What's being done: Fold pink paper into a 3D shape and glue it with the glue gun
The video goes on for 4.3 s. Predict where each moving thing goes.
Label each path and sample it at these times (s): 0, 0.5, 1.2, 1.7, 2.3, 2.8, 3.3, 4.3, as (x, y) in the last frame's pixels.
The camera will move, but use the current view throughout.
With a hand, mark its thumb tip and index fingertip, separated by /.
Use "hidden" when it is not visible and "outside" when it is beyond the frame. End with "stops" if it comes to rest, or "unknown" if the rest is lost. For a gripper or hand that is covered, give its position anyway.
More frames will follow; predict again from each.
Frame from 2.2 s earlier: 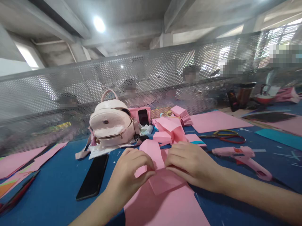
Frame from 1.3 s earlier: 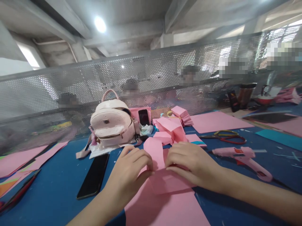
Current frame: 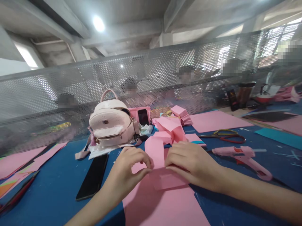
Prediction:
partly folded pink paper box: (160, 164) (159, 163) (161, 170) (161, 168) (160, 164) (164, 157) stops
left hand: (151, 167)/(150, 170) (150, 159)/(146, 164) (160, 173)/(159, 178) (161, 178)/(158, 181) (159, 176)/(155, 181) (143, 174)/(147, 176) (146, 181)/(151, 184) (146, 199)/(147, 205)
right hand: (167, 163)/(169, 168) (168, 158)/(169, 165) (164, 173)/(164, 177) (168, 171)/(166, 177) (169, 165)/(168, 171) (170, 152)/(169, 156) stops

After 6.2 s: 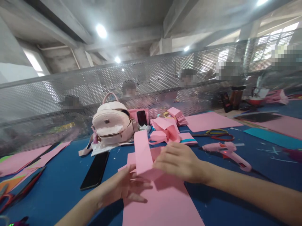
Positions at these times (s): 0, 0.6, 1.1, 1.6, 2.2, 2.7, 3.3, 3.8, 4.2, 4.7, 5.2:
partly folded pink paper box: (147, 157) (145, 165) (151, 159) (151, 154) (159, 157) (164, 153) (165, 158) (163, 157) (165, 158) stops
left hand: (134, 164)/(150, 170) (139, 165)/(141, 148) (141, 155)/(142, 143) (140, 159)/(141, 148) (152, 173)/(147, 157) (150, 172)/(149, 167) (151, 176)/(152, 176) (149, 170)/(151, 176) (153, 170)/(152, 177) (151, 170)/(150, 179) (151, 170)/(150, 179)
right hand: (161, 165)/(154, 167) (165, 192)/(156, 184) (164, 166)/(166, 171) (167, 187)/(156, 178) (163, 182)/(156, 173) (163, 168)/(164, 175) (162, 174)/(161, 187) (165, 173)/(164, 189) (165, 176)/(164, 189) (164, 177)/(163, 192) (165, 176)/(164, 192)

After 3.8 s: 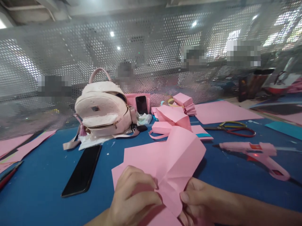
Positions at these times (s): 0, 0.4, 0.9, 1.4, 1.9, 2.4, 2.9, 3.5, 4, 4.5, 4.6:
partly folded pink paper box: (178, 167) (181, 168) (181, 171) stops
left hand: (159, 196)/(161, 200) (164, 192)/(163, 202) (162, 193)/(158, 204) (163, 196)/(159, 205) (155, 192)/(154, 202) (158, 194)/(158, 199) (156, 193)/(158, 199) (174, 216)/(173, 214) (176, 214)/(168, 218) outside outside
right hand: (183, 195)/(179, 215) (183, 200)/(179, 215) (183, 203)/(179, 220) (183, 202)/(180, 220) (183, 202)/(176, 219) (183, 201)/(178, 217) (184, 201)/(178, 217) (183, 200)/(178, 216) (183, 200)/(177, 215) stops

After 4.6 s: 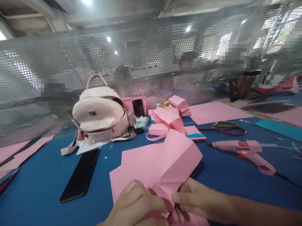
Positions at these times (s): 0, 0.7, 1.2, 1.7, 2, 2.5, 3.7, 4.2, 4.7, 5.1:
left hand: (165, 223)/(165, 223) (164, 221)/(164, 219) (150, 196)/(153, 200) (148, 199)/(153, 201) (151, 204)/(157, 204) (154, 206)/(153, 213) (154, 209)/(159, 212) (155, 208)/(155, 213) (166, 209)/(169, 215) (167, 209)/(167, 216)
right hand: (175, 199)/(170, 212) (176, 195)/(172, 210) (176, 195)/(171, 209) (175, 195)/(167, 206) (174, 198)/(171, 220) (172, 203)/outside (174, 189)/(177, 214) (173, 189)/(177, 214) (175, 183)/(176, 204) (176, 183)/(177, 205)

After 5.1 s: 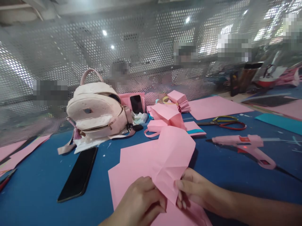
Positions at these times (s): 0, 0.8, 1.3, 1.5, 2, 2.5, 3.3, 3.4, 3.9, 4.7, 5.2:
partly folded pink paper box: (172, 163) (172, 162) (171, 162) (171, 162) (171, 162) (170, 163) (174, 165) (174, 165) (173, 168) (164, 184) (162, 175)
left hand: (167, 206)/(167, 213) (159, 214)/(158, 216) (151, 196)/(153, 200) (152, 200)/(153, 202) (156, 203)/(154, 206) (157, 208)/(155, 209) unknown
right hand: (176, 182)/(177, 203) (175, 182)/(176, 201) (174, 183)/(175, 200) (174, 184)/(174, 200) (174, 183)/(173, 201) (173, 184)/(175, 203) (175, 188)/(174, 205) (175, 188)/(174, 204) (175, 193)/(175, 207) outside outside/(157, 214)

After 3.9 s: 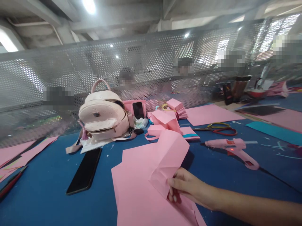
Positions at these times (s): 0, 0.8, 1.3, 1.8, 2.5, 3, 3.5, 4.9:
partly folded pink paper box: (168, 163) (160, 174) (159, 169) (157, 171) (151, 170) (150, 166) stops
right hand: (168, 180)/(168, 196) outside/(150, 210) outside/(153, 195) (187, 171)/(193, 176) (177, 199)/(185, 198) (172, 177)/(173, 194) (172, 170)/(173, 187) (176, 181)/(168, 177)

